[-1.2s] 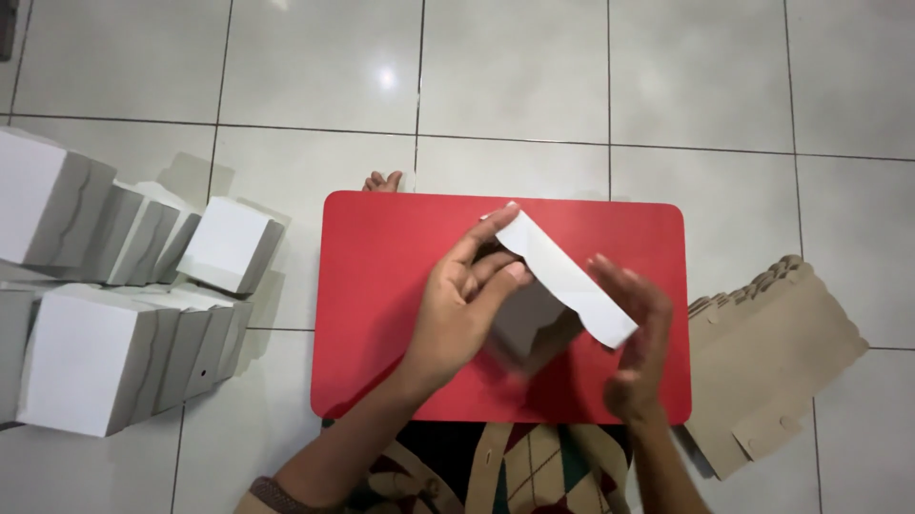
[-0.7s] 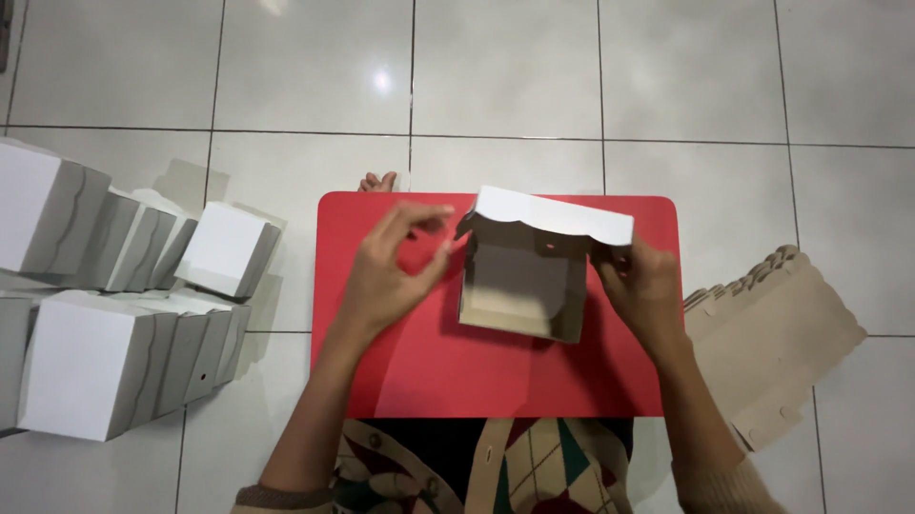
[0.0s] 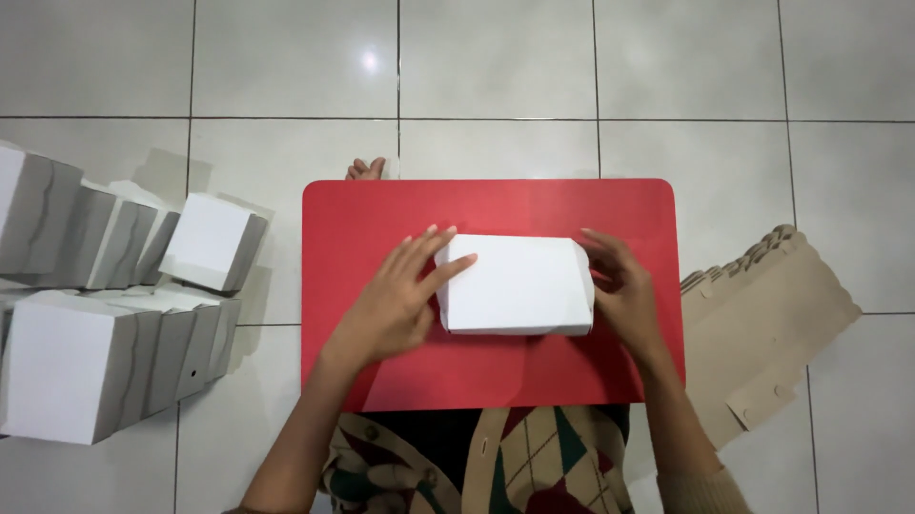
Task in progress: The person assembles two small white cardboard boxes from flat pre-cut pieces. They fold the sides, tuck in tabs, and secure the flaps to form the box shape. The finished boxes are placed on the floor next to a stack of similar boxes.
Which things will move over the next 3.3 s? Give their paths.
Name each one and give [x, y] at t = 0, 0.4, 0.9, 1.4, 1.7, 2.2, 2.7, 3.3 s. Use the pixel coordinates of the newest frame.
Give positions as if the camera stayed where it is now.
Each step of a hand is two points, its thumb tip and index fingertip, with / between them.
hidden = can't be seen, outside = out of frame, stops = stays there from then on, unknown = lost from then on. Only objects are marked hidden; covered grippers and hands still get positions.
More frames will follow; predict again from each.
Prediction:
small white cardboard box: [516, 284] [512, 276] [492, 248] [489, 252] [487, 250] [486, 247] [485, 243] [496, 250]
left hand: [421, 306]/[474, 259] [469, 335]/[471, 249] [472, 314]/[450, 228] [472, 338]/[450, 251] [523, 311]/[535, 230] [531, 302]/[545, 236] [519, 301]/[542, 238] [453, 237]/[427, 195]
right hand: [571, 277]/[586, 225] [558, 278]/[568, 283] [555, 291]/[562, 267] [559, 286]/[566, 275] [554, 288]/[559, 280] [551, 288]/[556, 283] [545, 287]/[552, 285] [543, 253]/[552, 208]

